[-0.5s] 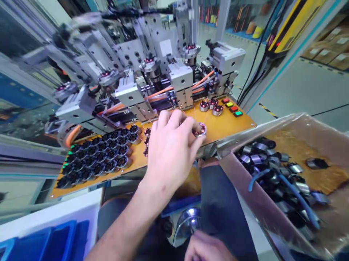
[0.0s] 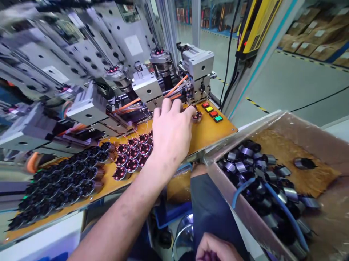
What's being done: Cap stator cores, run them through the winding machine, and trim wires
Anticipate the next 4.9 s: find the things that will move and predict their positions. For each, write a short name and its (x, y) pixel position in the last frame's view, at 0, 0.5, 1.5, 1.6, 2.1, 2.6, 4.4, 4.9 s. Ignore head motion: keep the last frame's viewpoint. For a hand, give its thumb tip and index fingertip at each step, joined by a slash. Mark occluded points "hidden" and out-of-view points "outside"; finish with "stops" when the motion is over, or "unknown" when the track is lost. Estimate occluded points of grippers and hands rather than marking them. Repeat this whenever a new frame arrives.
copper-wound stator: (196, 116) (204, 154) outside outside outside outside (169, 143) (169, 145)
left hand: (186, 122)/(191, 120) (207, 164)/(209, 162) outside outside outside outside (172, 149)/(168, 149) (185, 115)/(179, 113)

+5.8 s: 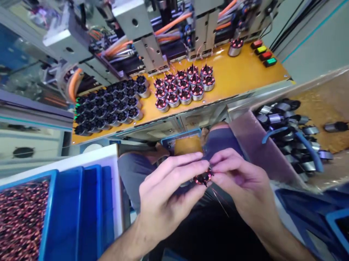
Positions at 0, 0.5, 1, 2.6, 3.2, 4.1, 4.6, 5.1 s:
copper-wound stator: (203, 176) (174, 200) (173, 206) (175, 207) (173, 201) (207, 90) (209, 89) (211, 89)
copper-wound stator: (235, 48) (235, 48) (235, 48) (235, 48) (235, 48) (235, 48) (238, 28) (262, 122)
left hand: (207, 184)/(208, 166) (183, 207)/(171, 196) (193, 225)/(166, 203) (189, 222)/(181, 205) (180, 220)/(178, 205) (214, 89)/(209, 80) (238, 39)/(232, 40) (270, 129)/(266, 127)
right hand: (207, 172)/(211, 174) (175, 201)/(178, 191) (205, 157)/(207, 158) (213, 177)/(216, 182) (187, 202)/(197, 220) unknown

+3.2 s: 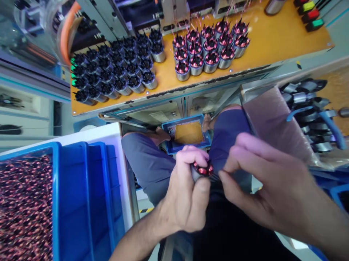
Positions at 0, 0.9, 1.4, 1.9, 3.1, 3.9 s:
copper-wound stator: (201, 170) (236, 55) (238, 55) stops
copper-wound stator: (275, 5) (275, 5) outside (312, 87) (205, 173) (212, 172)
left hand: (214, 186)/(211, 173) (246, 54)/(243, 41) outside (325, 93)/(331, 85) (207, 177)/(210, 163) (204, 177)/(214, 164)

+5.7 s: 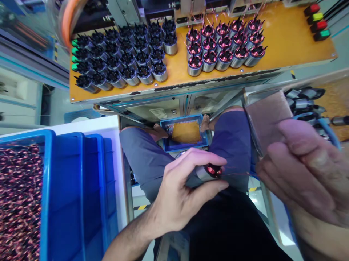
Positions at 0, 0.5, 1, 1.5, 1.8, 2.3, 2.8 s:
copper-wound stator: (209, 171) (209, 174) (204, 142) (195, 157) (197, 169) (192, 169) (185, 160)
blue-handled wire cutters: (322, 125) (322, 125) (312, 115) outside (248, 159) (257, 140) (256, 130)
left hand: (226, 186)/(224, 163) (217, 178)/(217, 170) (211, 152)/(201, 145) (199, 158)/(194, 148) (202, 164)/(196, 161) (208, 168)/(196, 168) (204, 150)/(207, 154)
right hand: (290, 147)/(276, 154) (221, 178)/(230, 197) (315, 117)/(323, 122) outside (215, 163)/(210, 152) (213, 145)/(217, 154) (214, 151)/(215, 144)

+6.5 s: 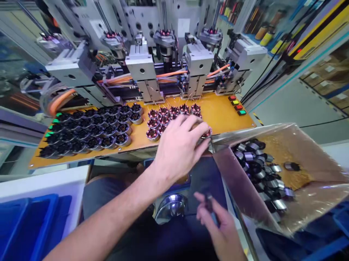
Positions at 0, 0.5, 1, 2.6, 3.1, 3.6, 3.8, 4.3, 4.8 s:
copper-wound stator: (195, 121) (195, 121) (195, 121) (195, 121) (195, 121) (195, 121) (195, 121) (197, 109) (208, 118)
copper-wound stator: (206, 133) (162, 231) outside hidden outside hidden hidden hidden hidden
blue-handled wire cutters: (210, 209) (198, 220) outside hidden hidden hidden (155, 251) hidden hidden
left hand: (205, 138)/(206, 134) (170, 231)/(169, 229) outside unknown
right hand: (200, 206)/(195, 196) (173, 215)/(171, 224) (135, 256)/outside unknown

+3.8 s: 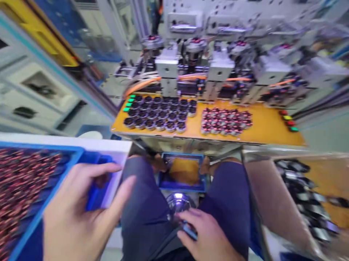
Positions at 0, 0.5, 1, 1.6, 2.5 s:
copper-wound stator: (246, 124) (252, 114) (267, 123) (210, 212) (176, 213)
blue-handled wire cutters: (185, 227) hidden hidden (246, 205) (226, 224)
left hand: (131, 180)/(117, 172) (251, 123)/(247, 121) (263, 126)/(261, 126) (210, 213)/(218, 206) (198, 207)/(198, 211)

